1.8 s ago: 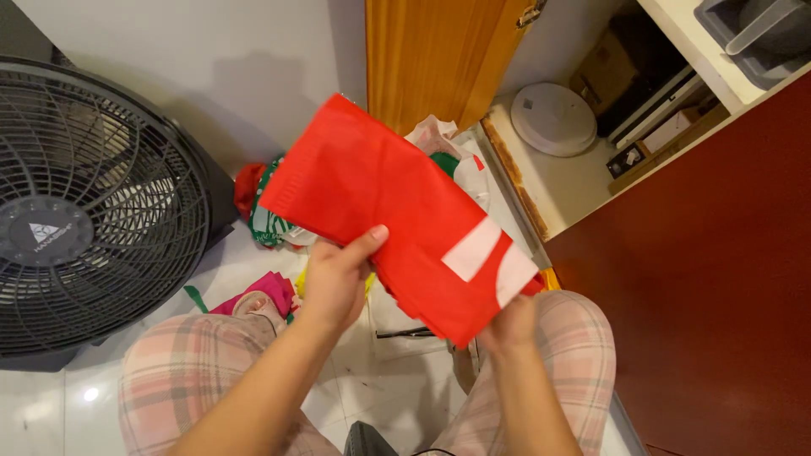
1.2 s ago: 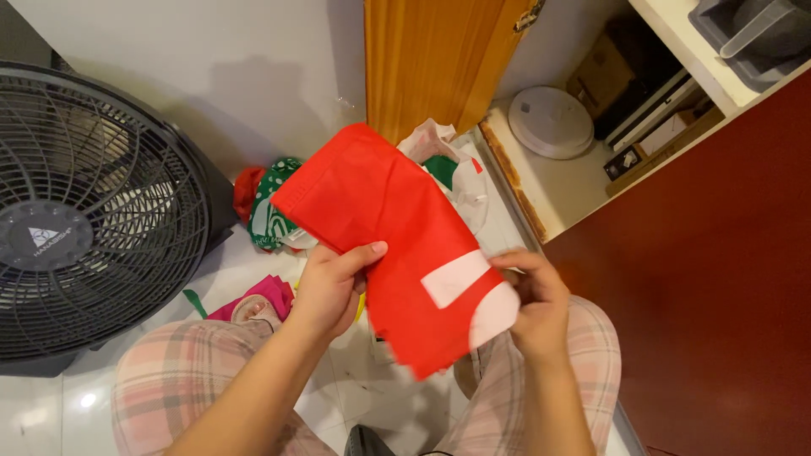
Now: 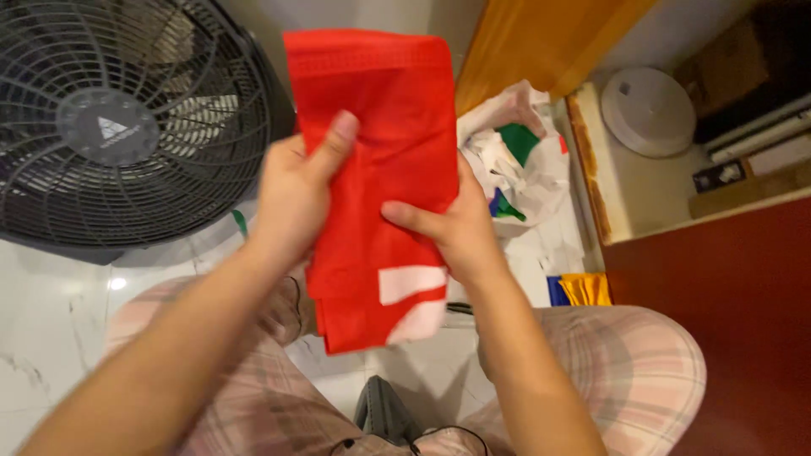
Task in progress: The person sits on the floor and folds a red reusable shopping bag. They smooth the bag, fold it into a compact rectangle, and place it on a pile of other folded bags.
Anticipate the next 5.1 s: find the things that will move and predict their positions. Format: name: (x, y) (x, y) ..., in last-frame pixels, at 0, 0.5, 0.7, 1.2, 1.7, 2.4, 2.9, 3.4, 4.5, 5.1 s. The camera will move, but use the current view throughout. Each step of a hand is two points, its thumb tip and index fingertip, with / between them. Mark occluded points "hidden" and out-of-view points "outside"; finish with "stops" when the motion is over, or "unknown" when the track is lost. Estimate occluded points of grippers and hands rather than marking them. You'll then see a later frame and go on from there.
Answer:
red shopping bag with white print: (376, 187) (375, 209) (385, 207) (355, 224) (344, 218) (327, 230) (342, 240) (338, 241) (368, 255) (366, 248)
left hand: (334, 123)/(342, 159) (353, 184)/(347, 199) (365, 221)/(358, 196) (337, 251)/(331, 206) (289, 219)/(280, 220) (266, 218)/(264, 202) (319, 250)/(323, 229) (300, 220)/(282, 194) (313, 255)/(332, 242) (338, 230)/(316, 216)
right hand: (393, 208)/(416, 143) (389, 195)/(385, 185) (397, 209)/(395, 198) (383, 234)/(379, 234) (342, 252)/(345, 230) (381, 211)/(387, 208) (405, 213)/(401, 210) (377, 217)/(384, 211) (361, 249)/(356, 233) (369, 233)/(365, 213)

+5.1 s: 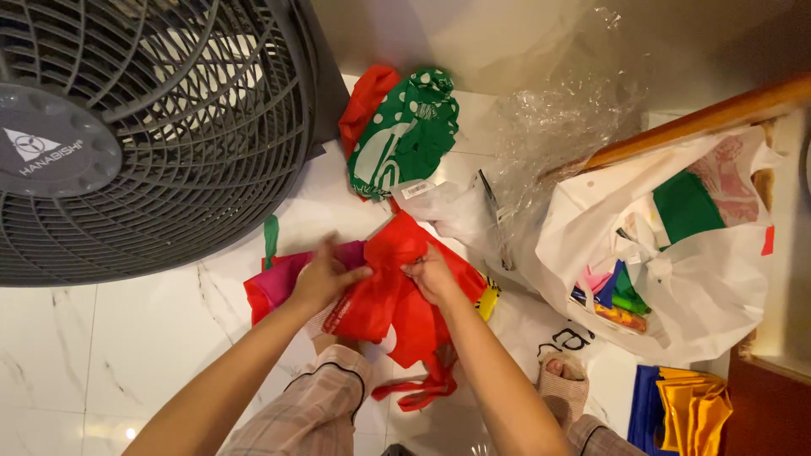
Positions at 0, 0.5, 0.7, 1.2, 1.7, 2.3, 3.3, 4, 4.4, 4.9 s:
red shopping bag with white print: (399, 294) (376, 285) (346, 260) (341, 255) (337, 253) (364, 250) (340, 253) outside outside outside
left hand: (368, 279)/(343, 243) (336, 274)/(354, 250) (296, 252)/(311, 228) (284, 258)/(291, 231) (289, 261)/(278, 240) (341, 275)/(339, 254) (325, 311)/(301, 290) outside outside outside/(558, 414)
right hand: (405, 268)/(403, 237) (404, 273)/(429, 227) (427, 262)/(451, 249) (461, 281)/(456, 277) (368, 265)/(376, 252) (409, 235)/(414, 223) (418, 238)/(414, 225) outside outside outside

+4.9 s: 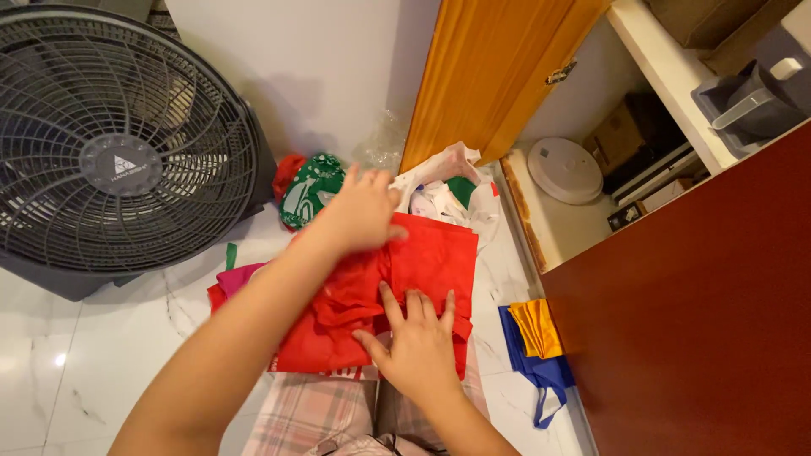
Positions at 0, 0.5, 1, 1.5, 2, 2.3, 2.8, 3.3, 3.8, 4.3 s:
red shopping bag with white print: (380, 294) (383, 289) (392, 291) (393, 291) (395, 294) (403, 291) (380, 289) (381, 293) (390, 321) (426, 347)
left hand: (399, 234)/(392, 210) (385, 236)/(381, 221) (410, 230)/(395, 215) (362, 220)/(347, 188) (409, 339)/(417, 280) (404, 318)/(415, 278) (381, 327)/(391, 316) (356, 261)/(333, 263) (353, 270)/(349, 280) (410, 323)/(388, 298)
right hand: (356, 335)/(387, 285) (358, 336)/(401, 288) (367, 332)/(406, 273) (383, 307)/(390, 272) (405, 319)/(405, 270) (472, 281)/(477, 274) (365, 313)/(388, 276) (304, 383)/(324, 303) (408, 225)/(421, 222) (483, 268)/(487, 278)

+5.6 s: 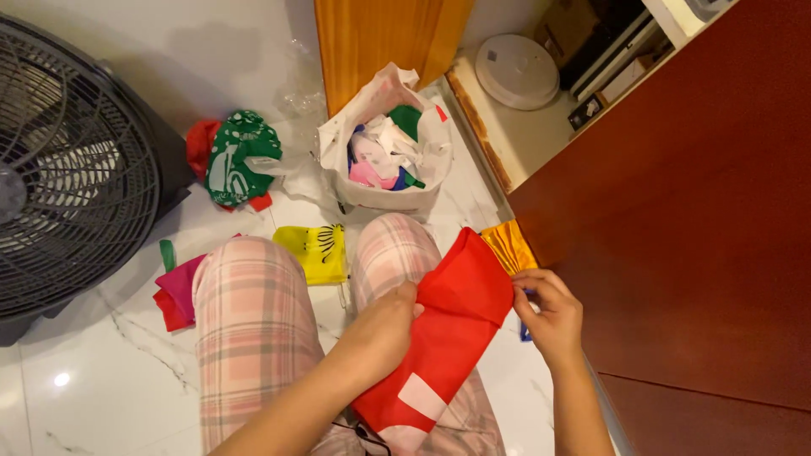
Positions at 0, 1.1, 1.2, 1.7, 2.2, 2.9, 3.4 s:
red shopping bag with white print: (441, 336) (429, 247) (370, 215) (314, 204) (350, 234) (334, 234) (304, 213)
left hand: (409, 309)/(409, 304) (392, 297)/(373, 242) (343, 254)/(321, 222) (248, 255)/(176, 211) (277, 299)/(254, 281) (280, 244)/(248, 221) (245, 184)/(245, 191)
right hand: (517, 289)/(517, 281) (417, 273)/(441, 226) (374, 287)/(395, 226) (334, 253)/(322, 215) (340, 278)/(330, 213) (347, 291)/(320, 238) (312, 242)/(313, 196)

